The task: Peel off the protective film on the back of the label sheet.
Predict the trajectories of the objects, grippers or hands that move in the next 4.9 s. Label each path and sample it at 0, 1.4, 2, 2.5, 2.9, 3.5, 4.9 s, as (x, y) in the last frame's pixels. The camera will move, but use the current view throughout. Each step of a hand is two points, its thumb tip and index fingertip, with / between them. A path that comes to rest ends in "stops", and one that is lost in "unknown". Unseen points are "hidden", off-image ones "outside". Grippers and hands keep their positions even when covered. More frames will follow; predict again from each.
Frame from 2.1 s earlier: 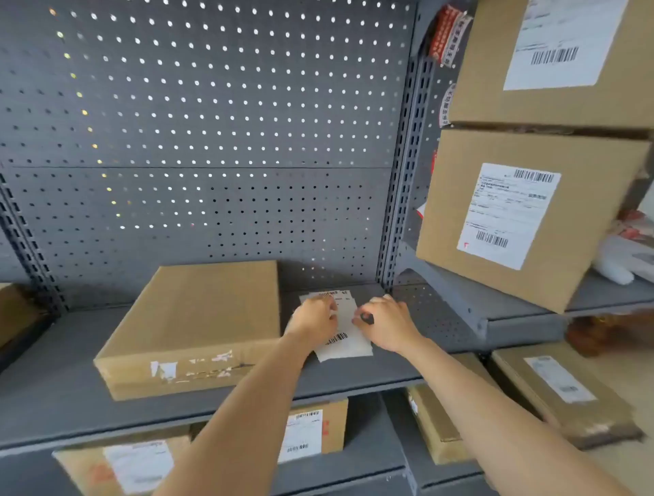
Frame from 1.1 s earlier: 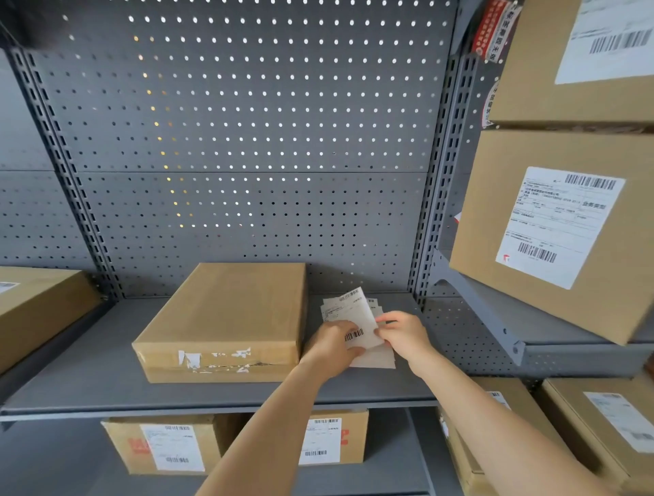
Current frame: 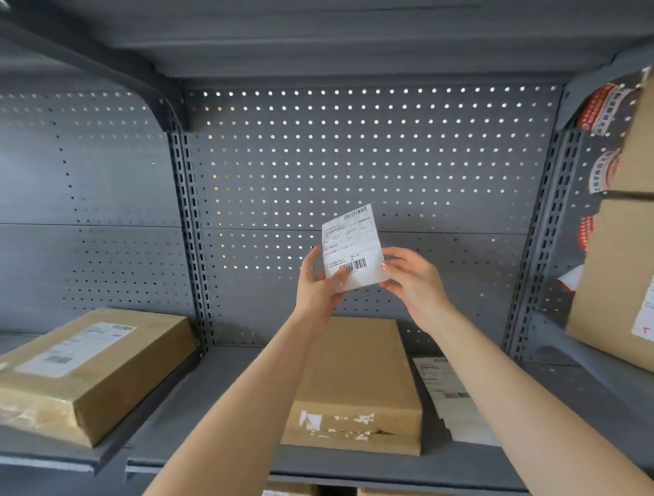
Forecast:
white printed shipping label: (353, 248) (330, 252) (335, 254) (337, 303) (348, 310) (341, 293) (314, 295)
translucent white backing film: hidden hidden hidden hidden hidden (346, 283) (397, 280)
left hand: (349, 271)/(325, 248) (327, 270)/(308, 248) (333, 273)/(314, 254) (348, 270)/(348, 283) (339, 275)/(343, 285) (330, 277)/(336, 286) (263, 296)/(267, 301)
right hand: (383, 267)/(380, 254) (361, 279)/(357, 280) (365, 279)/(360, 278) (349, 278)/(344, 281) (350, 283)/(345, 286) (345, 284)/(348, 292) (446, 290)/(440, 284)

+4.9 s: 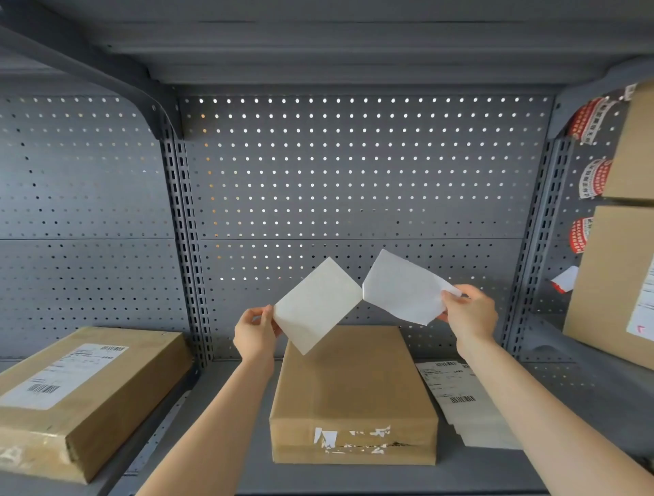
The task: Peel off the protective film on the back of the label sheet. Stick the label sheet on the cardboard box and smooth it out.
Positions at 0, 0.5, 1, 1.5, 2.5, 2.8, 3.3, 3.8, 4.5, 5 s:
white printed shipping label: (318, 305) (307, 321) (361, 317) (391, 319) (381, 313) (359, 302) (343, 282) (332, 294) (345, 301) (350, 332)
translucent white backing film: (407, 288) (425, 296) (451, 304) (460, 364) (438, 394) (438, 394) hidden hidden hidden hidden
left hand: (266, 308)/(270, 313) (282, 303)/(287, 309) (336, 294)/(340, 303) (365, 296)/(370, 305) (361, 294)/(365, 298) (351, 293)/(352, 294) (345, 306)/(327, 292) (315, 296)/(295, 294) (324, 317)/(320, 309) (334, 357)/(323, 334)
right hand: (451, 296)/(444, 290) (454, 299)/(451, 291) (471, 304)/(466, 301) (459, 352)/(457, 355) (410, 287)/(408, 291) (356, 286)/(358, 296) (345, 302)/(343, 292) (347, 293)/(344, 283) (369, 322)/(367, 307) (369, 353)/(374, 337)

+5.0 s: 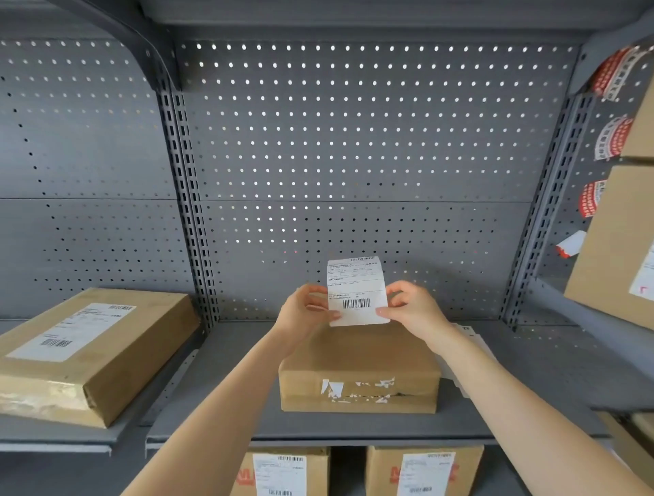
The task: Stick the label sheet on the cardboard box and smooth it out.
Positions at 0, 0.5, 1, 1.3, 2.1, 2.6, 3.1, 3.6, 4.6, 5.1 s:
white printed shipping label: (357, 291) (360, 317) (360, 317) (358, 312) (358, 309) (358, 307) (357, 309) (357, 313) (356, 316) (357, 318)
left hand: (340, 315)/(329, 294) (341, 340)/(330, 308) (341, 343)/(331, 309) (342, 340)/(331, 307) (343, 331)/(333, 296) (342, 324)/(333, 293) (341, 315)/(332, 288) (339, 310)/(332, 288) (339, 300)/(334, 282) (337, 296)/(334, 284)
right hand: (375, 311)/(380, 297) (376, 337)/(383, 320) (376, 343)/(384, 326) (374, 339)/(380, 321) (367, 328)/(378, 306) (365, 323)/(375, 299) (364, 314)/(373, 295) (362, 310)/(370, 293) (360, 300)/(370, 295) (360, 297)/(370, 297)

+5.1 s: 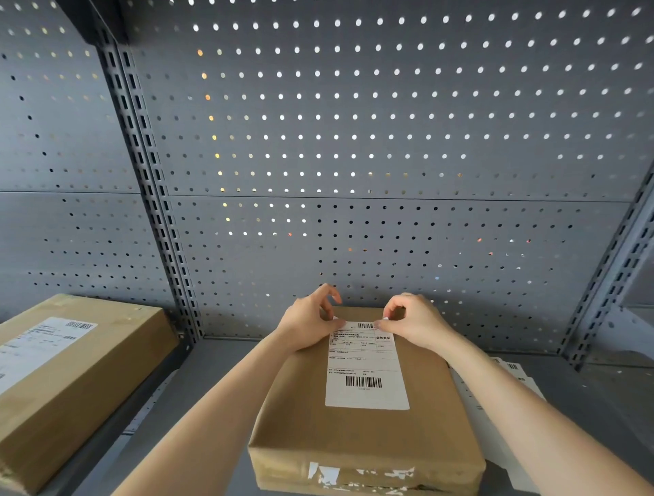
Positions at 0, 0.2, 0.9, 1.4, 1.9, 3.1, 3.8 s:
left hand: (342, 321)/(339, 304) (341, 316)/(340, 303) (320, 310)/(329, 302) (355, 339)/(358, 312) (349, 336)/(337, 310) (351, 372)/(354, 339) (340, 376)/(343, 341)
right hand: (372, 324)/(385, 324) (375, 319)/(386, 321) (401, 312)/(386, 314) (365, 341)/(360, 312) (369, 340)/(388, 312) (361, 379)/(360, 340) (374, 376)/(386, 341)

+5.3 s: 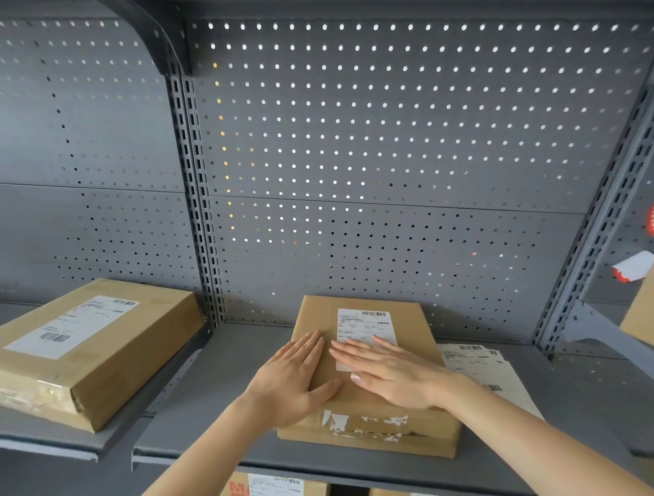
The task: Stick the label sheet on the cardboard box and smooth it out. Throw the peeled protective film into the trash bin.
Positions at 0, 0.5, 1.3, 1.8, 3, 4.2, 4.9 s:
translucent white backing film: hidden hidden hidden hidden (466, 409) (459, 381) (416, 300)
left hand: (345, 383)/(324, 328) (338, 374)/(325, 327) (339, 372)/(324, 328) (339, 372)/(323, 328) (367, 356)/(351, 324) (447, 355)/(430, 321) (392, 329)/(374, 288)
right hand: (350, 375)/(328, 349) (347, 343)/(333, 319) (355, 318)/(365, 300) (387, 343)/(392, 318) (434, 358)/(428, 330) (453, 387)/(485, 401) (439, 318)/(439, 317)

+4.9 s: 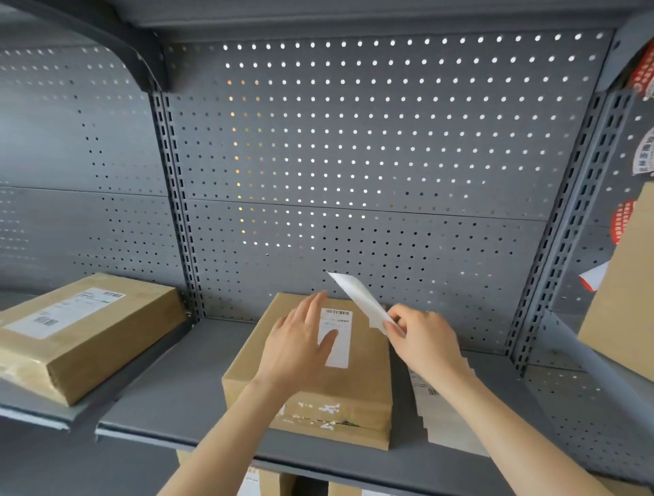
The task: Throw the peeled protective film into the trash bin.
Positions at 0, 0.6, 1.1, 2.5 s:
translucent white backing film: (363, 300) (169, 370) outside outside
left hand: (335, 325)/(323, 286) (139, 381)/(144, 368) outside outside
right hand: (384, 318)/(388, 318) (192, 362)/(188, 359) outside outside

